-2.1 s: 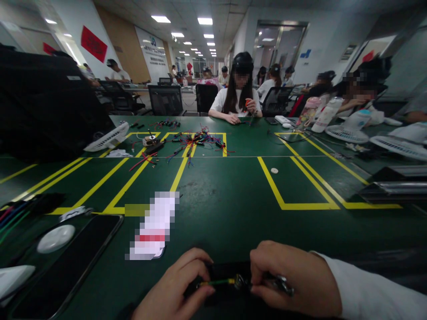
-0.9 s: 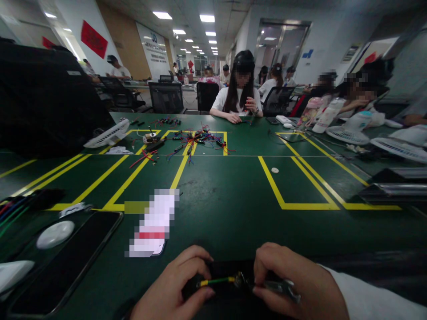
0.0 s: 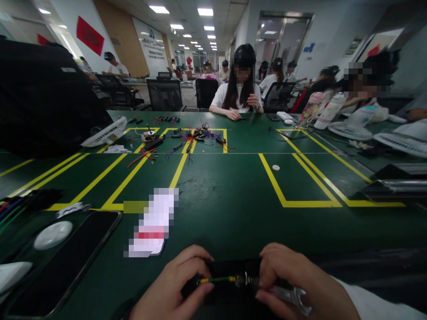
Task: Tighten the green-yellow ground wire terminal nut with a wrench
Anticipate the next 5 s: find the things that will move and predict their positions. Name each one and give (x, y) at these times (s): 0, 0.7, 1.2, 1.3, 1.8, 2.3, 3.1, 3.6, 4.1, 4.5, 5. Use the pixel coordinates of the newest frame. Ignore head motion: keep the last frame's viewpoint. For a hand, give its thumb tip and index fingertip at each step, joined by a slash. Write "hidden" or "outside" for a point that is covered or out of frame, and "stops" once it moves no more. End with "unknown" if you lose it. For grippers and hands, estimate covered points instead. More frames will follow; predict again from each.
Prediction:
silver open-end wrench: (279, 292) (272, 277) (277, 287) (277, 289) (275, 288) (270, 281) (272, 280) (265, 269) (272, 261) (273, 286) (265, 274)
right hand: (268, 294)/(266, 293) (265, 289)/(262, 285) (268, 297)/(266, 292) (267, 296)/(265, 291) (265, 294)/(263, 290) (262, 293)/(258, 290) (263, 290)/(260, 285) (259, 289)/(254, 285) (260, 275)/(262, 272) (264, 293)/(261, 289) (262, 290)/(255, 286)

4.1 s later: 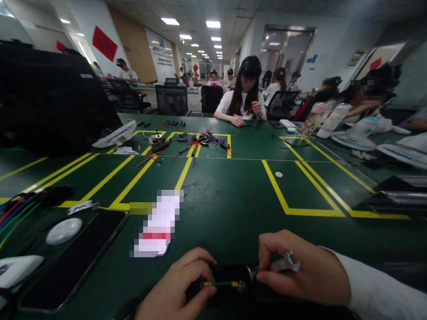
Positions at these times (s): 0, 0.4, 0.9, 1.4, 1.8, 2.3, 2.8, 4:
silver open-end wrench: (275, 266) (275, 291) (268, 279) (280, 282) (279, 296) (271, 284) (275, 279) (276, 278)
right hand: (263, 280)/(266, 277) (266, 298)/(264, 293) (265, 294)/(258, 290) (271, 293)/(270, 290) (269, 304)/(269, 302) (260, 296)/(260, 294) (265, 285)/(265, 283) (269, 287)/(267, 283)

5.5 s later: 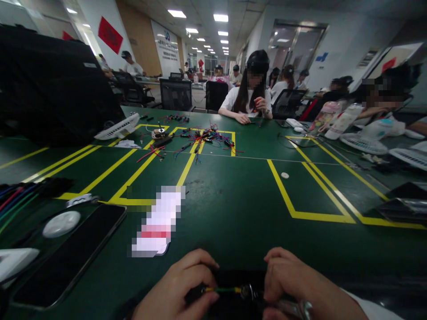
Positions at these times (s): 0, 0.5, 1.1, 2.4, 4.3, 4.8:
silver open-end wrench: (284, 304) (278, 295) (288, 282) (285, 293) (285, 309) (280, 300)
right hand: (274, 316)/(282, 318) (271, 303)/(268, 308) (278, 292)/(281, 293) (276, 300)/(275, 306) (273, 311)/(273, 315) (275, 310)/(267, 310)

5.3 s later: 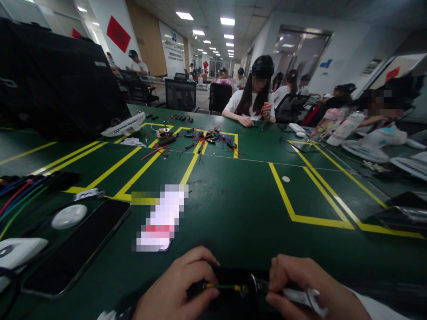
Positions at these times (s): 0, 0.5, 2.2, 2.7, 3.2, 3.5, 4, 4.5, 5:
silver open-end wrench: (290, 293) (281, 306) (278, 294) (287, 297) (281, 304) (277, 300) (284, 282) (280, 303) (275, 295)
right hand: (277, 299)/(278, 299) (269, 307)/(269, 311) (273, 304)/(266, 304) (281, 300)/(277, 296) (274, 308)/(271, 308) (274, 309)/(268, 308) (278, 293)/(273, 290) (271, 306)/(266, 306) (276, 304)/(262, 303)

